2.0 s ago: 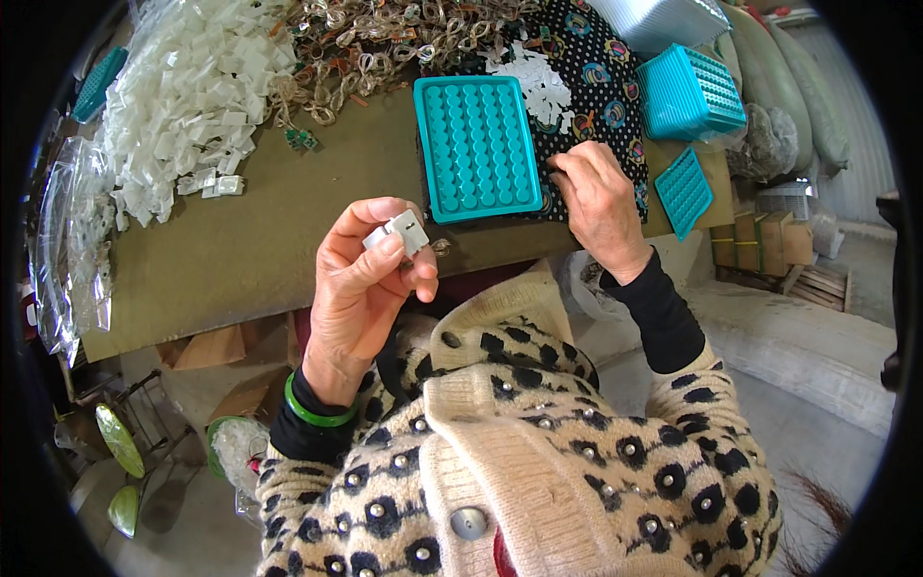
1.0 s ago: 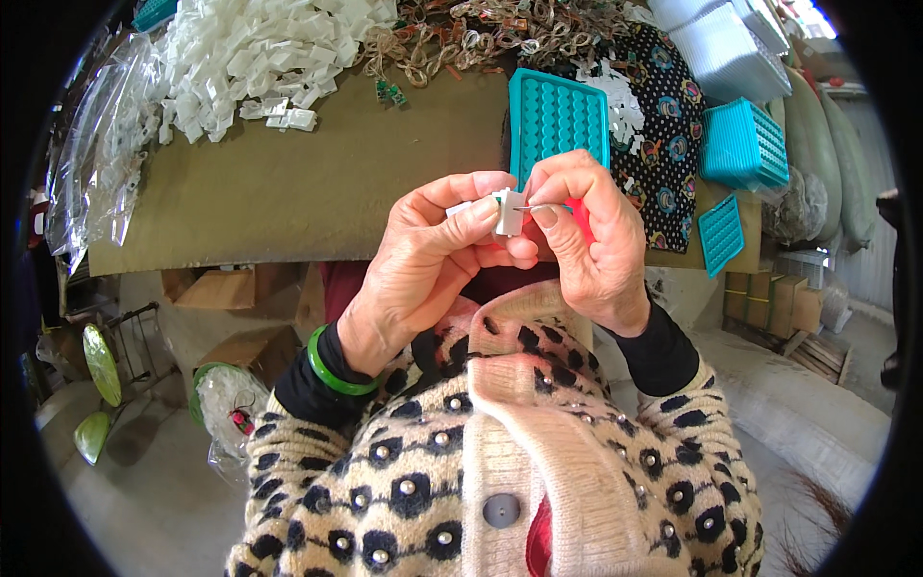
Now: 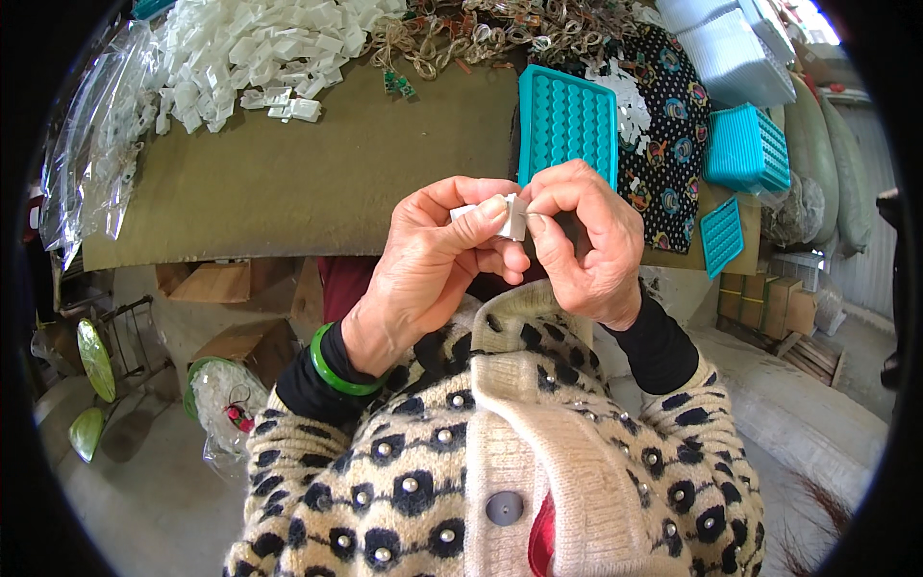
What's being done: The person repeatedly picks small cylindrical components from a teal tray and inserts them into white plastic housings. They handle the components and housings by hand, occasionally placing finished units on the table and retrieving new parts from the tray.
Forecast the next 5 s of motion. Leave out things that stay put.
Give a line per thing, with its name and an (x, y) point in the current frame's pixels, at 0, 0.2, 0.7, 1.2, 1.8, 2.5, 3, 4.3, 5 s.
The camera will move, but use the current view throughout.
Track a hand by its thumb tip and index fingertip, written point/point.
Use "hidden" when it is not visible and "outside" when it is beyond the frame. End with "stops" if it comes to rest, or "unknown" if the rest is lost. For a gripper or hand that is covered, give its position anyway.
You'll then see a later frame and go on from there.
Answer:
white plastic housing: (513, 216) (512, 219) (481, 191) (473, 185) (444, 190) (441, 212) (449, 240) (387, 182) (358, 180)
teal tray lid: (568, 127) (568, 127) (568, 138) (675, 120) (770, 257) (730, 213) stops
small circuit board with coiled wire: hidden hidden hidden hidden hidden hidden hidden outside (449, 131)
green circuit board with coiled wire: (398, 85) (398, 85) (398, 85) (398, 85) (398, 85) (398, 85) (398, 85) (412, 101) (396, 100)
left hand: (489, 201)/(507, 194) (493, 202)/(512, 192) (467, 173)/(473, 168) (465, 177)/(476, 156) (448, 162)/(451, 165) (447, 173)/(456, 172) (457, 202)/(462, 171) (393, 131)/(403, 114) (415, 143)/(421, 132)
right hand: (537, 210)/(539, 211) (535, 219)/(538, 218) (565, 212)/(575, 208) (690, 174)/(694, 179) (750, 265)/(754, 273) (690, 215)/(698, 221) (707, 210)/(713, 216) outside (464, 156)/(467, 125)

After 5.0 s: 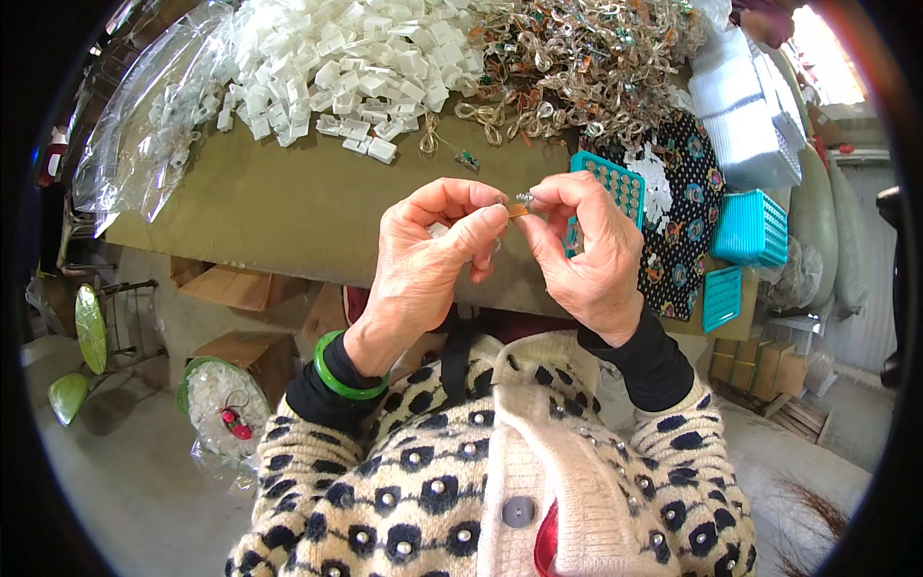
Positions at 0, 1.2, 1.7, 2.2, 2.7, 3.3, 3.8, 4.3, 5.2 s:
white plastic housing: (438, 231) hidden hidden hidden (473, 233) (470, 233) (481, 266) (473, 266) (501, 261)
white plastic housing: (379, 149) (379, 149) (391, 170) (484, 191) (517, 209) (508, 205) (508, 214) (496, 205) (532, 252)
small circuit board with coiled wire: (521, 203) (497, 260) (485, 270) (509, 227) (532, 229) (510, 218) (517, 237) (503, 223) (523, 263)
left hand: (495, 210)/(498, 200) (471, 242)/(471, 249) (406, 171)/(386, 165) (467, 217)/(478, 185) (505, 246)/(504, 207) (509, 237)/(499, 213) (502, 231)/(501, 218) (492, 221)/(495, 201) (521, 275)/(528, 248)
right hand: (525, 224)/(537, 201) (517, 262)/(512, 256) (496, 276)/(492, 263) (520, 233)/(520, 219) (548, 233)/(545, 231) (535, 243)/(537, 235) (534, 240)/(545, 238) (518, 251)/(522, 240) (636, 185)/(642, 185)

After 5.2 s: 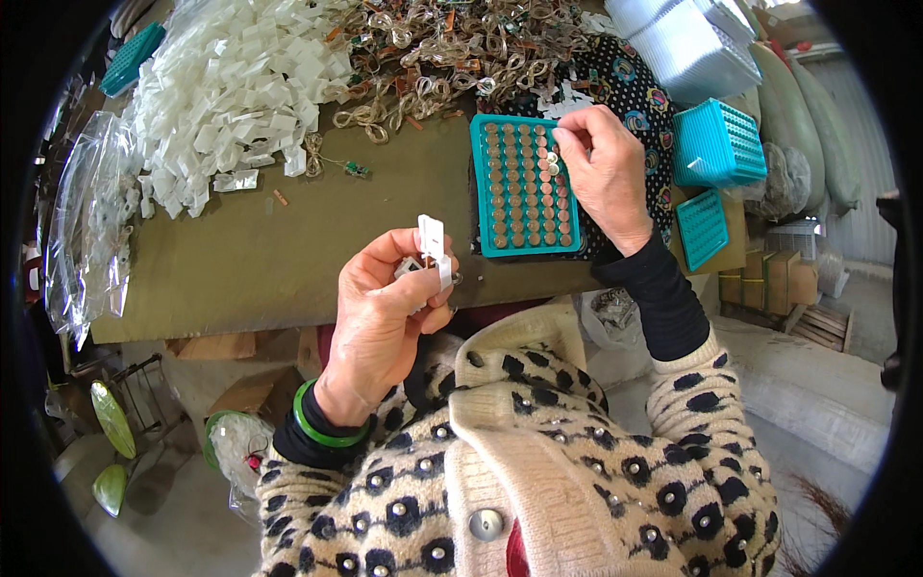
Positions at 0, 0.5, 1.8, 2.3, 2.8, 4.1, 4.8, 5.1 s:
white plastic housing: (408, 268) (413, 252) (427, 262) (424, 250) (429, 248) (422, 266) (444, 291) (453, 302)
white plastic housing: (436, 251) (447, 226) (474, 225) (473, 215) (470, 213) (468, 240) (452, 258) (461, 276)
small circuit board with coiled wire: (434, 264) (447, 239) (472, 240) (475, 230) (475, 229) (466, 247) hidden hidden
silver button cell batteries: (554, 137) (554, 142) (479, 241) (481, 237) (482, 238) (476, 260) hidden hidden
silver button cell battery: (552, 159) (552, 159) (552, 159) (543, 152) (495, 220) (475, 246) hidden hidden
left hand: (436, 277)/(436, 245) (446, 248)/(450, 216) (480, 253)/(471, 226) (458, 234)/(466, 212) (455, 237)/(465, 201) (453, 254)/(459, 231) (438, 250)/(444, 233) (439, 254)/(448, 267)
right hand: (561, 131)/(568, 130) (564, 149)/(561, 141) (498, 248)/(496, 239) (553, 160)/(556, 151) (504, 220)/(509, 208) (493, 216)/(477, 180) (469, 264)/(457, 234) (454, 273)/(459, 242)

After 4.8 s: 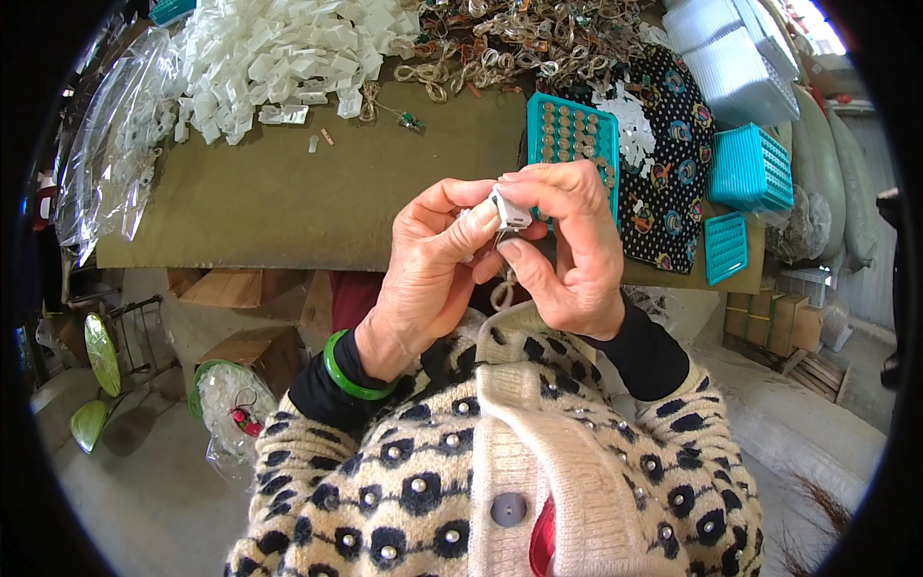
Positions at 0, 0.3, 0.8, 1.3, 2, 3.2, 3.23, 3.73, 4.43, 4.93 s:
white plastic housing: (485, 251) (493, 263) (468, 215) (470, 219) (475, 230) hidden hidden hidden hidden hidden
white plastic housing: (511, 211) (517, 229) (499, 213) (511, 216) (525, 232) (505, 225) (503, 225) (504, 224) (491, 235) (89, 116)
thin white plastic tab: hidden hidden hidden (636, 208) (547, 226) (514, 218) (512, 218) (516, 218) hidden hidden
left hand: (487, 209)/(493, 195) (488, 212)/(493, 228) (478, 217)/(480, 194) (484, 213)/(501, 189) (500, 225)/(516, 200) (485, 209)/(501, 202) (485, 209)/(501, 202) (478, 208)/(495, 204) (476, 208)/(491, 207) (109, 94)/(96, 87)
right hand: (514, 229)/(511, 194) (499, 234)/(512, 203) (629, 206)/(636, 185) (646, 207)/(649, 202) (558, 222)/(565, 216) (528, 216)/(529, 215) (526, 215)/(528, 216) (534, 220)/(537, 218) (519, 221)/(517, 218) (464, 184)/(465, 182)

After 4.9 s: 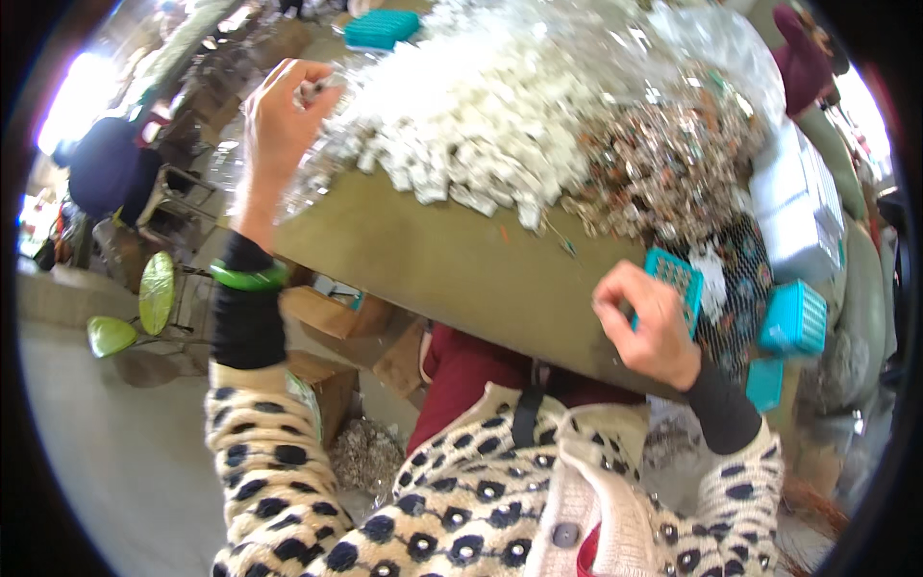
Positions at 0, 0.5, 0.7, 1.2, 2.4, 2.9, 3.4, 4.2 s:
green circuit board with coiled wire: (567, 247) (562, 242) (560, 240) (582, 256) (601, 299) (596, 305) (592, 308) (614, 292)
white plastic housing: hidden hidden hidden hidden (537, 214) (537, 214) (552, 220) (604, 278)
left hand: (336, 90)/(325, 74) (501, 258)/(507, 253) (546, 260)/(545, 252) (572, 262)/(572, 255) (585, 291)/(589, 304) (581, 283)/(584, 303) (535, 229)/(521, 217) (583, 295)/(597, 272)
right hand: (604, 303)/(608, 302) (556, 249)/(562, 245) (561, 245)/(570, 240) (598, 260)/(594, 254) (609, 310)/(612, 306) (607, 306)/(609, 301) (600, 315)/(599, 306) (623, 296)/(625, 293)

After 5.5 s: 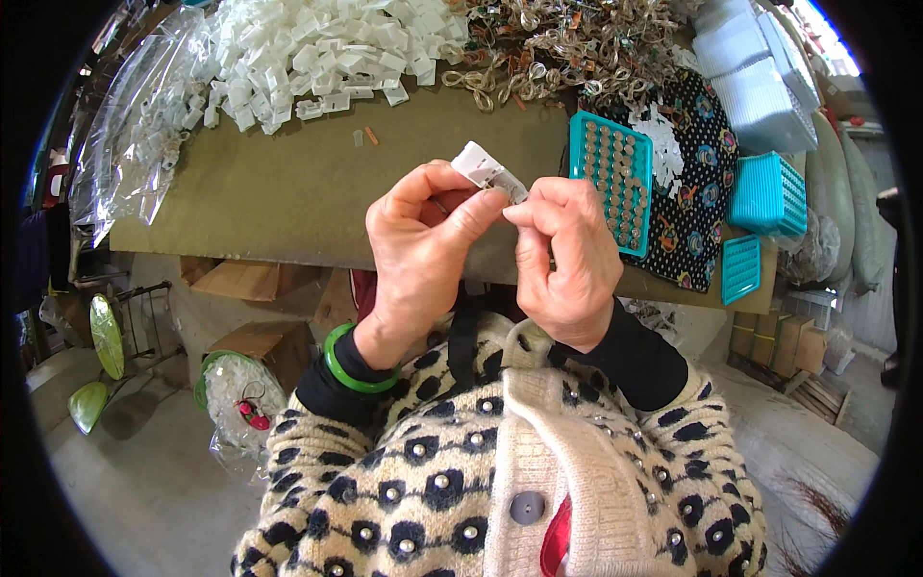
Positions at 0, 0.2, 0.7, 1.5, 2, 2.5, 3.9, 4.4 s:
green circuit board with coiled wire: (496, 185) (489, 179) (489, 185) (487, 187) (482, 192) (508, 212) (549, 217) (555, 221)
white plastic housing: (489, 172) (481, 171) (473, 169) (474, 177) (475, 177) (521, 199) (566, 196) (569, 205)
silver button cell batteries: hidden hidden hidden hidden hidden (629, 174) (559, 219) (573, 220)
left hand: (493, 198)/(480, 183) (489, 193)/(475, 173) (479, 186)/(464, 151) (479, 194)/(462, 154) (471, 191)/(463, 152) (510, 218)/(521, 194) (553, 232)/(554, 201) (555, 235)/(555, 208)
right hand: (527, 217)/(518, 209) (530, 203)/(527, 197) (516, 203)/(516, 194) (513, 208)/(526, 214) (504, 229)/(505, 227) (634, 179)/(641, 174) (569, 232)/(574, 212) (580, 222)/(595, 215)

